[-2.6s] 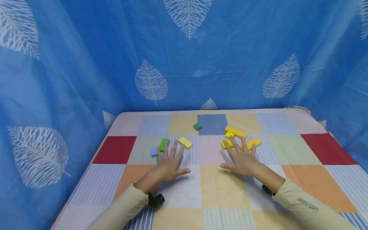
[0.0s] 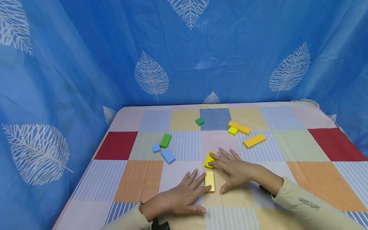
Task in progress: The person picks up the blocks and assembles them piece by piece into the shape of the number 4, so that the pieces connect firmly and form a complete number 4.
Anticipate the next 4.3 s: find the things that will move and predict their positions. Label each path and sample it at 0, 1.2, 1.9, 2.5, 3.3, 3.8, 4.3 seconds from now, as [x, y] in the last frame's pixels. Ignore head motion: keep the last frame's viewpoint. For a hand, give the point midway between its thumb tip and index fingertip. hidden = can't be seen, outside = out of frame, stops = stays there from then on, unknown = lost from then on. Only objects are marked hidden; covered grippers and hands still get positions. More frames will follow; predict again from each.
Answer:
small yellow square block: [233, 130] [233, 130] [233, 130] [233, 130] [231, 131] [225, 135] [221, 139]
right hand: [216, 178] [218, 186] [222, 147] [230, 134] [231, 141] [225, 146] [220, 149]

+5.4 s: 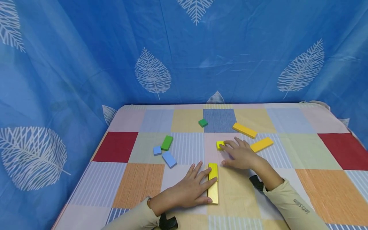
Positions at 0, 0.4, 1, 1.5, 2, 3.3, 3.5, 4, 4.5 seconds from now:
small yellow square block: [220, 145] [215, 151] [212, 156] [211, 155] [211, 156] [212, 157] [210, 154] [210, 150] [209, 149]
right hand: [223, 155] [219, 161] [217, 165] [216, 165] [215, 167] [218, 167] [217, 166] [215, 162] [214, 157]

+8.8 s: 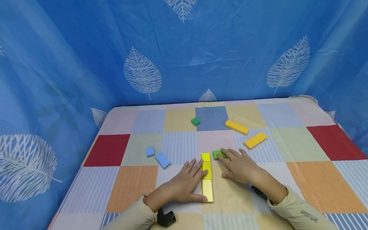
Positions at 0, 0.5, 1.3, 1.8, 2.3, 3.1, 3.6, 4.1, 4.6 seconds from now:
green rectangular block: [220, 154] [216, 153] [216, 152] [210, 155] stops
long orange-yellow block: [255, 141] [255, 141] [255, 141] [255, 141] [254, 140] [231, 135] [210, 137] [203, 141] [203, 142]
long orange-yellow block: [237, 127] [237, 127] [237, 127] [237, 127] [237, 127] [225, 120] [219, 117] stops
right hand: [221, 166] [218, 167] [216, 168] [231, 152] [247, 147] [227, 143] [209, 147] [203, 153] [203, 156]

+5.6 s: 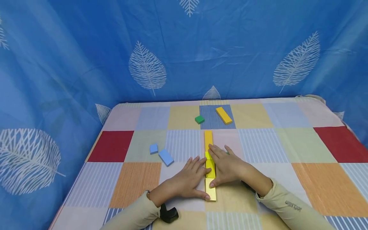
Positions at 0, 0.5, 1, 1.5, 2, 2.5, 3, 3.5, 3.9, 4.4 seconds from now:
blue rectangular block: [166, 157] [166, 157] [168, 158] [170, 158] [182, 157] [183, 157] [195, 154] stops
left hand: [212, 185] [206, 181] [174, 164] [174, 161] [188, 160] [189, 172] [202, 169] stops

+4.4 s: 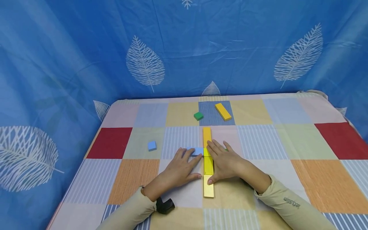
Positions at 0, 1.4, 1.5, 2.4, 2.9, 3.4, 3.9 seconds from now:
small blue square block: [152, 146] [172, 146] [176, 146] [183, 150] [182, 148] [182, 147] hidden
left hand: [203, 166] [181, 160] [184, 160] stops

